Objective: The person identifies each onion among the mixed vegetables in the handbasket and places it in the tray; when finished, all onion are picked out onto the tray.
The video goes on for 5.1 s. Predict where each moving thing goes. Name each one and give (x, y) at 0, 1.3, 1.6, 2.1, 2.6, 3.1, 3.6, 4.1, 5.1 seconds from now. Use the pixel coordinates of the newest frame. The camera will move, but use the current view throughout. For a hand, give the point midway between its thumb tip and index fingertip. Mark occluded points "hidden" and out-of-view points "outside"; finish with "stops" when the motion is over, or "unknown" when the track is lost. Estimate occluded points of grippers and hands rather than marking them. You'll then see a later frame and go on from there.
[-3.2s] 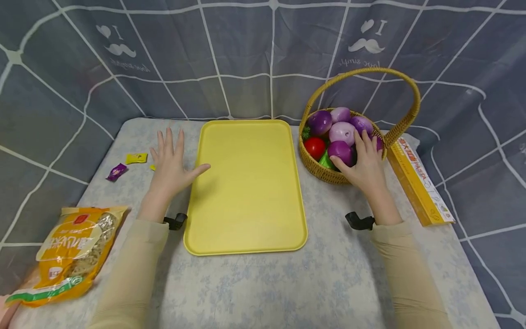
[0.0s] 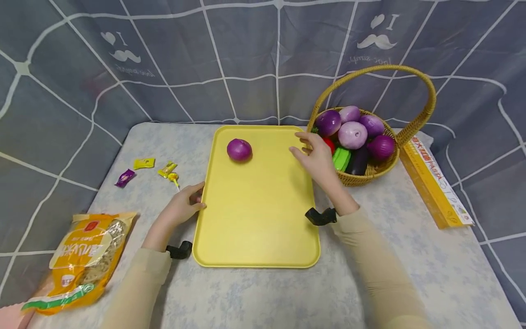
pale lilac onion: (353, 135) (351, 134) (351, 135) (351, 133) (284, 148) (274, 150) stops
right hand: (291, 142) (350, 132) (351, 132) (347, 132) (283, 147) (272, 147) (273, 148) (286, 146) (376, 141)

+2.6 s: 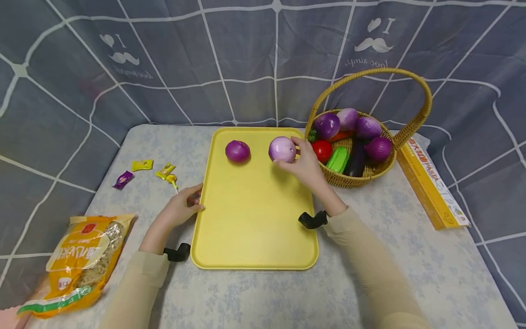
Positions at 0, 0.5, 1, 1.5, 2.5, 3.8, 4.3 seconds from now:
pale lilac onion: (282, 150) (273, 151) stops
magenta onion: (379, 149) (379, 149) (379, 149) (379, 149) (378, 148) (376, 147) (297, 160)
right hand: (282, 149) (271, 149) (272, 150) (284, 148) (373, 143) (373, 144) (297, 157)

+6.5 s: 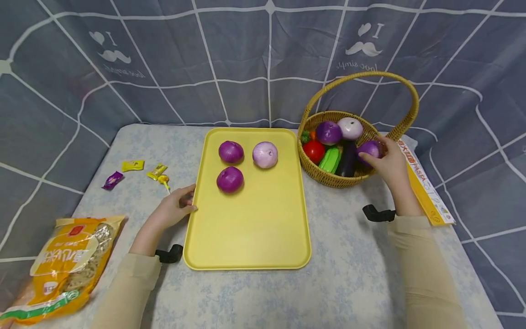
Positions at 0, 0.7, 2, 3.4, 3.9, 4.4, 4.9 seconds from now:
violet onion: (369, 151) (364, 146) (266, 176) stops
dark purple onion: (329, 133) (329, 133) (329, 133) (330, 132) (330, 133) (314, 149) (246, 202)
right hand: (367, 144) (361, 145) (267, 177) (330, 128) (328, 131) (311, 150) (244, 203)

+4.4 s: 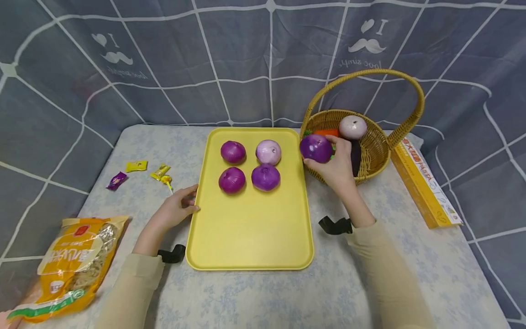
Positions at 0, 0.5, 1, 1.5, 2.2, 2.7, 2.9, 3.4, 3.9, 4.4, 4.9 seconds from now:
dark purple onion: (316, 149) (247, 202) (229, 210) stops
whitish lilac onion: (353, 127) (353, 127) (353, 127) (353, 127) (353, 127) (352, 127) (352, 127) (353, 128) (354, 126) (329, 154) (279, 206)
right hand: (313, 149) (246, 203) (228, 211) (232, 209) (325, 131) (361, 117) (358, 120) (357, 122) (357, 122) (330, 151) (280, 202)

